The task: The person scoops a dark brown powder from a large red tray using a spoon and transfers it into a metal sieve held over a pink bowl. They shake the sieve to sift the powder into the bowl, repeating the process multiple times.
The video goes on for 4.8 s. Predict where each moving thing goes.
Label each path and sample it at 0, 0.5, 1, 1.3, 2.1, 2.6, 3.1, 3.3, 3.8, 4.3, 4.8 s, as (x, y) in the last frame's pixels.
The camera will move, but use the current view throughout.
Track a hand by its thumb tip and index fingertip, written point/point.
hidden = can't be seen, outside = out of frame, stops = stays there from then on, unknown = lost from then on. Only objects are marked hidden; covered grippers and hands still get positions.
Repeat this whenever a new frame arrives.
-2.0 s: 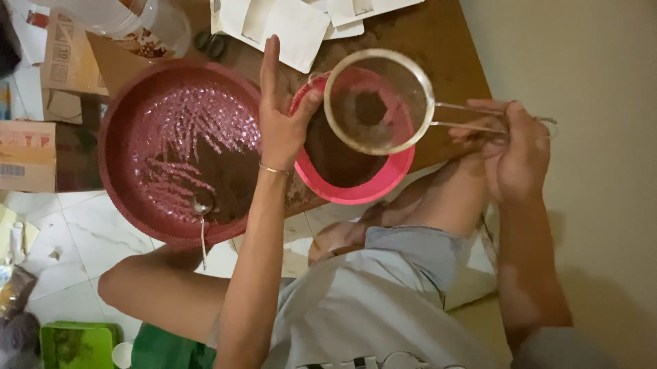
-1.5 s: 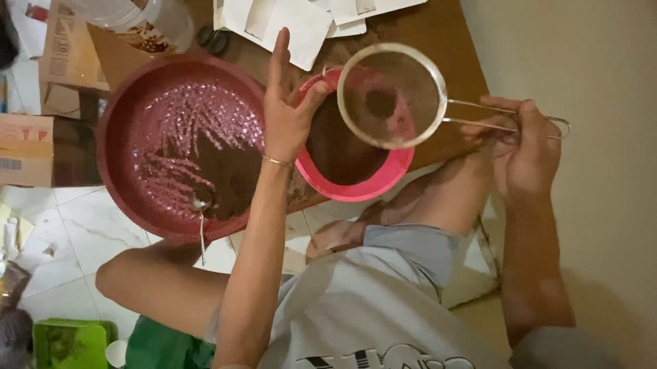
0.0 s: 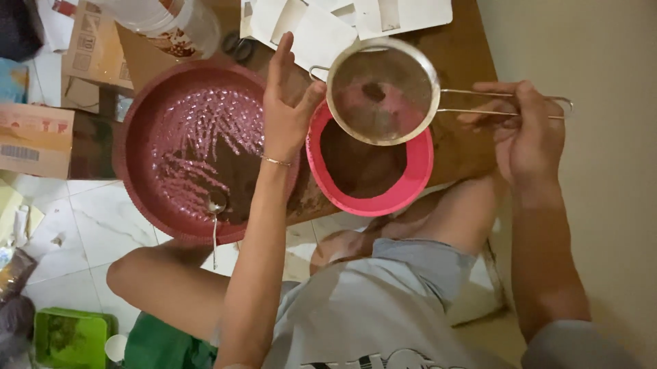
metal sieve with wire handle: (383, 92) (379, 82) (387, 82) (379, 131) (231, 148) (203, 180) (236, 154) (233, 160) (228, 168) (228, 166) (243, 169)
metal spoon: (216, 222) (216, 222) (216, 222) (216, 222) (197, 215) (196, 199) (194, 211) (218, 218) (186, 205) (174, 213) (201, 223)
left hand: (330, 87)/(290, 37) (314, 83)/(274, 37) (318, 97)/(281, 52) (260, 189)/(257, 176) (193, 234)/(206, 247) (196, 233)/(197, 251) (194, 230)/(204, 243) (220, 244)/(231, 260) (193, 237)/(209, 259) (183, 238)/(201, 259) (209, 242)/(220, 260)
right hand: (528, 85)/(485, 87) (526, 69)/(481, 72) (515, 102)/(482, 94) (444, 198)/(434, 173) (306, 182)/(296, 162) (269, 201)/(259, 185) (303, 179)/(292, 164) (300, 182)/(289, 168) (292, 187)/(282, 174) (294, 185)/(284, 172) (308, 187)/(296, 175)

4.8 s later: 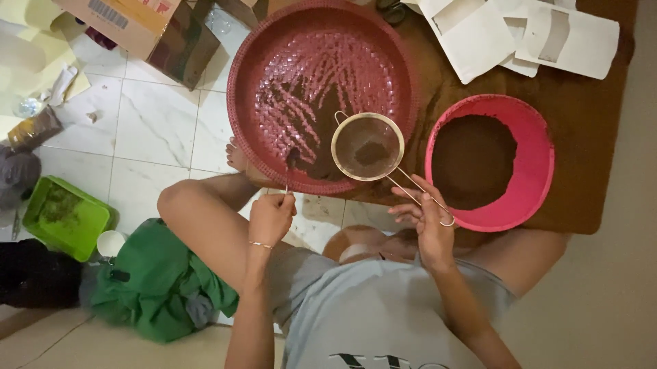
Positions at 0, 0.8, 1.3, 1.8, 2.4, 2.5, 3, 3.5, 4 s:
metal sieve with wire handle: (368, 147) (405, 140) (574, 125) (620, 114) (623, 114) (613, 118) (610, 109) (598, 113) (603, 104)
metal spoon: (288, 175) (303, 177) hidden hidden hidden hidden hidden (405, 199) (405, 199)
left hand: (291, 198)/(293, 219) (289, 198)/(275, 199) (478, 120)/(478, 57) (565, 81)/(575, 20) (575, 79)/(585, 21) (580, 78)/(591, 22) (571, 76)/(586, 33) (577, 87)/(569, 50) (567, 83)/(567, 45)
right hand: (429, 195)/(415, 177) (505, 193)/(472, 172) outside outside outside outside outside outside outside

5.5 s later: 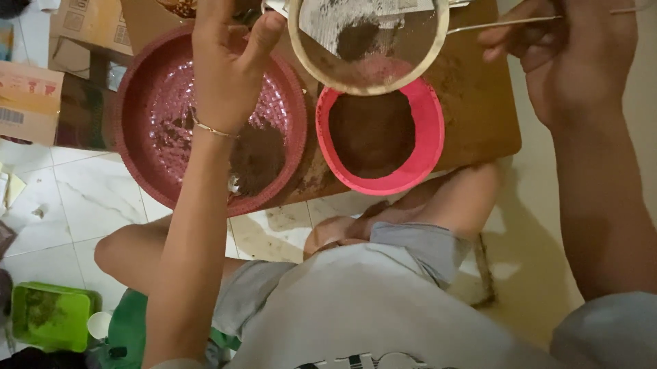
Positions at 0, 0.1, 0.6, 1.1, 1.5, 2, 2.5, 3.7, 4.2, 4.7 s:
metal sieve with wire handle: (369, 26) (370, 18) (378, 23) (386, 28) (403, 21) (408, 34) (411, 34) (298, 133) (205, 177) (160, 175)
left hand: (284, 19)/outside (284, 18)/outside (288, 16)/outside (296, 16)/outside (309, 13)/outside (326, 18)/outside (325, 20)/outside (236, 217)/(246, 217) (246, 202)/(263, 202) (181, 228)/(194, 227)
right hand: outside outside outside outside outside/(569, 5) (615, 3)/(578, 5) outside/(563, 12) (382, 185)/(366, 163) (247, 255)/(255, 203) (249, 255)/(247, 226)

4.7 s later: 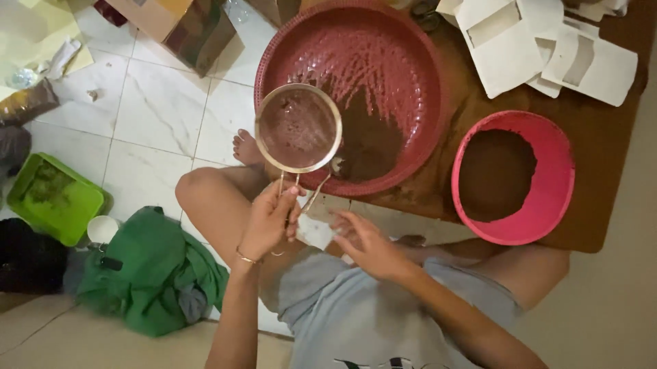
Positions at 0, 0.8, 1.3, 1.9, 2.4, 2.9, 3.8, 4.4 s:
metal sieve with wire handle: (299, 128) (279, 140) (293, 150) (295, 155) (312, 156) (277, 147) (232, 71) (226, 53)
metal spoon: (325, 180) (343, 162) (393, 136) (387, 148) (343, 154) (338, 87) (294, 115) hidden
left hand: (291, 188)/(301, 192) (275, 193)/(276, 194) (291, 198)/(292, 201) (293, 200)/(293, 203) (304, 203)/(307, 205) (272, 196)/(276, 197) (200, 120)/(231, 130) (183, 99)/(222, 118)
right hand: (333, 242)/(336, 213) (346, 186)/(341, 178) (418, 160)/(406, 146) (420, 163)/(405, 154) (371, 192)/(360, 170) (365, 116)/(353, 96) (338, 141)/(315, 125) (306, 119)/(295, 108)

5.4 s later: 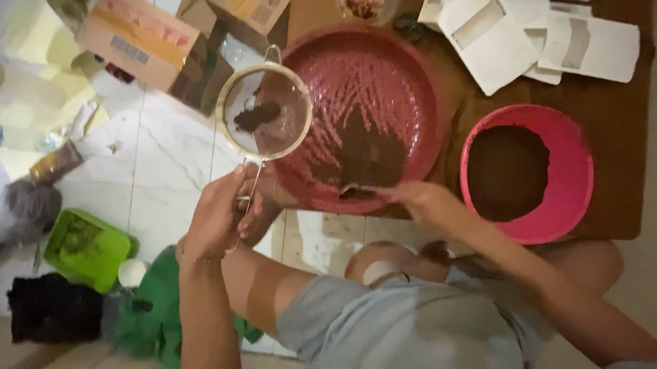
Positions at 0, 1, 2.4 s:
metal sieve with wire handle: (265, 112) (307, 154) (342, 161)
metal spoon: (363, 189) (425, 144) (393, 156)
left hand: (238, 166)/(263, 171) (297, 204)/(316, 202) (332, 203)/(346, 212)
right hand: (402, 200)/(388, 198) (458, 166)/(440, 158) (430, 193)/(416, 170)

